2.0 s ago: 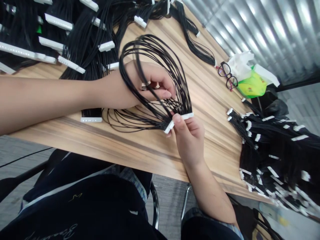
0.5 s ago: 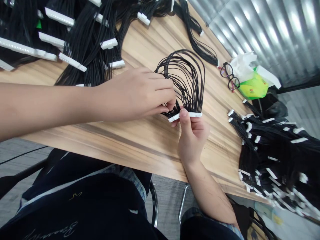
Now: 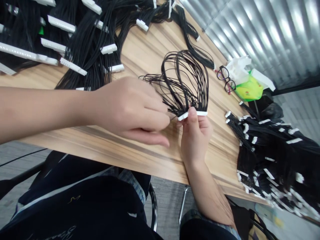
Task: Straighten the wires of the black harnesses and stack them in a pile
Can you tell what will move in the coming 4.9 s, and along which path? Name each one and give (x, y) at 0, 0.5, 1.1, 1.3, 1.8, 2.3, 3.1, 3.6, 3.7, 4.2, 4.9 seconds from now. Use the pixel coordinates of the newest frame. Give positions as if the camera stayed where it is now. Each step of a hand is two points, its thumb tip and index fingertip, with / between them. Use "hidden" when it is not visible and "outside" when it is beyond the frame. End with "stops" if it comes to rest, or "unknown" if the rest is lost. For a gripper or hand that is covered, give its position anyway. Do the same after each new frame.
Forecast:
black wire harness with white connectors: (182, 87) (187, 87) (150, 95) (147, 101) (144, 99) (184, 88) (180, 90) (179, 91) (178, 92) (181, 87) (173, 91)
left hand: (167, 144)/(145, 127) (167, 92)/(164, 91) (177, 94)/(173, 96) (173, 105)/(163, 105) (175, 107)/(173, 108) (167, 98)/(174, 95) (173, 101)/(170, 112) (173, 106)/(167, 110) (169, 111)/(165, 111) (165, 150)/(144, 136) (164, 83)/(138, 80)
right hand: (190, 106)/(182, 118) (195, 108)/(185, 112) (166, 122)/(162, 132) (165, 126)/(162, 136) (164, 124)/(157, 136) (191, 111)/(180, 117) (184, 111)/(175, 116) (181, 111)/(172, 118) (179, 110)/(170, 119) (192, 105)/(181, 115) (185, 111)/(175, 113)

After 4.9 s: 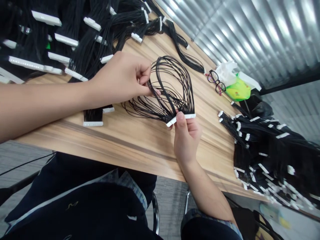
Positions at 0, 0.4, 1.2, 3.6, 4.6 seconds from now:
black wire harness with white connectors: (166, 93) (165, 92) (144, 100) (146, 102) (179, 90)
left hand: (157, 87)/(135, 85) (165, 95)/(159, 91) (170, 102)/(160, 105) (166, 102)/(167, 102) (171, 102)/(169, 111)
right hand: (178, 111)/(169, 114) (175, 114)/(167, 116) (160, 120)/(156, 129) (167, 117)/(160, 129) (182, 110)/(172, 112)

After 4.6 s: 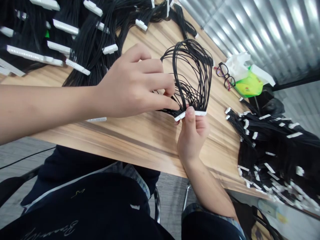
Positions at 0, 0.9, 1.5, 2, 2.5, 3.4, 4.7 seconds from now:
black wire harness with white connectors: (187, 83) (183, 87) (185, 83) (183, 84) (165, 86) (146, 95) (143, 96)
left hand: (179, 97)/(175, 106) (175, 101)/(171, 106) (172, 134)/(148, 123) (162, 83)/(160, 85) (167, 66)/(170, 71) (171, 90)/(171, 90) (170, 105)/(162, 108)
right hand: (189, 106)/(178, 108) (185, 106)/(174, 108) (193, 102)/(181, 110) (193, 103)/(183, 108) (176, 108)/(168, 117) (166, 116)/(158, 130) (161, 120)/(155, 128)

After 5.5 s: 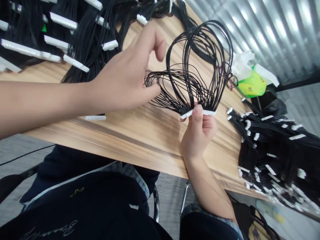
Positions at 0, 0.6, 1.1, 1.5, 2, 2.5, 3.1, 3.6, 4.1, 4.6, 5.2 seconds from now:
black wire harness with white connectors: (193, 77) (187, 83) (183, 87) (185, 81) (181, 86) (154, 91) (171, 87) (189, 84) (182, 88) (178, 92) (175, 91)
left hand: (152, 84)/(162, 62) (182, 92)/(171, 101) (178, 94)/(163, 101) (172, 132)/(145, 115) (162, 76)/(165, 73) (176, 88)/(176, 88) (177, 91)/(170, 84) (165, 89)/(188, 91) (179, 103)/(169, 104) (172, 102)/(167, 104) (171, 105)/(164, 101)
right hand: (198, 103)/(188, 109) (192, 106)/(180, 106) (185, 107)/(175, 107) (192, 103)/(183, 104) (192, 104)/(184, 106) (173, 113)/(162, 119) (186, 110)/(176, 112) (192, 108)/(181, 108) (185, 109)/(175, 107) (178, 108)/(169, 119) (175, 107)/(168, 121)

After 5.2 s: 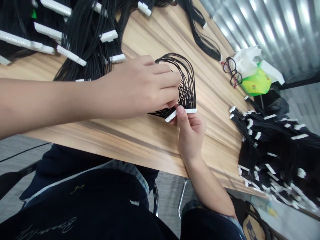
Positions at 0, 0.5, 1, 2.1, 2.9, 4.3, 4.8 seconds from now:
black wire harness with white connectors: (179, 88) (182, 91) (181, 79) (177, 90) (177, 90) (165, 100) (172, 97)
left hand: (174, 103)/(166, 98) (179, 101)/(166, 100) (176, 138)/(151, 117) (179, 96)/(167, 100) (170, 102)/(166, 101) (174, 86)/(171, 85) (185, 90)/(166, 97)
right hand: (179, 105)/(170, 120) (182, 106)/(172, 113) (187, 101)/(176, 107) (182, 104)/(174, 113) (179, 104)/(171, 114) (180, 102)/(171, 108) (181, 103)/(170, 110)

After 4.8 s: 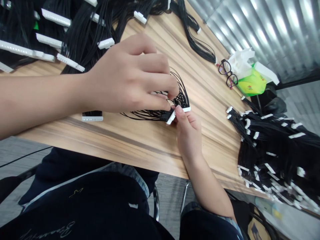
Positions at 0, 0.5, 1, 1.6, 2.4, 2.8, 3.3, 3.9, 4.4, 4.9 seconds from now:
black wire harness with white connectors: (167, 100) (170, 98) (170, 91) (163, 84) outside outside hidden hidden hidden hidden
left hand: (178, 93)/(163, 100) (170, 105)/(163, 104) (170, 111)/(154, 105) (161, 150)/(154, 138) outside (296, 130)/(306, 123) (188, 121)/(194, 113) outside unknown
right hand: (176, 105)/(167, 112) (173, 106)/(169, 120) (172, 106)/(168, 119) (179, 101)/(169, 106) outside outside (250, 177)/(272, 177) (192, 140)/(198, 131) (177, 114)/(272, 79) (214, 87)/(184, 86)

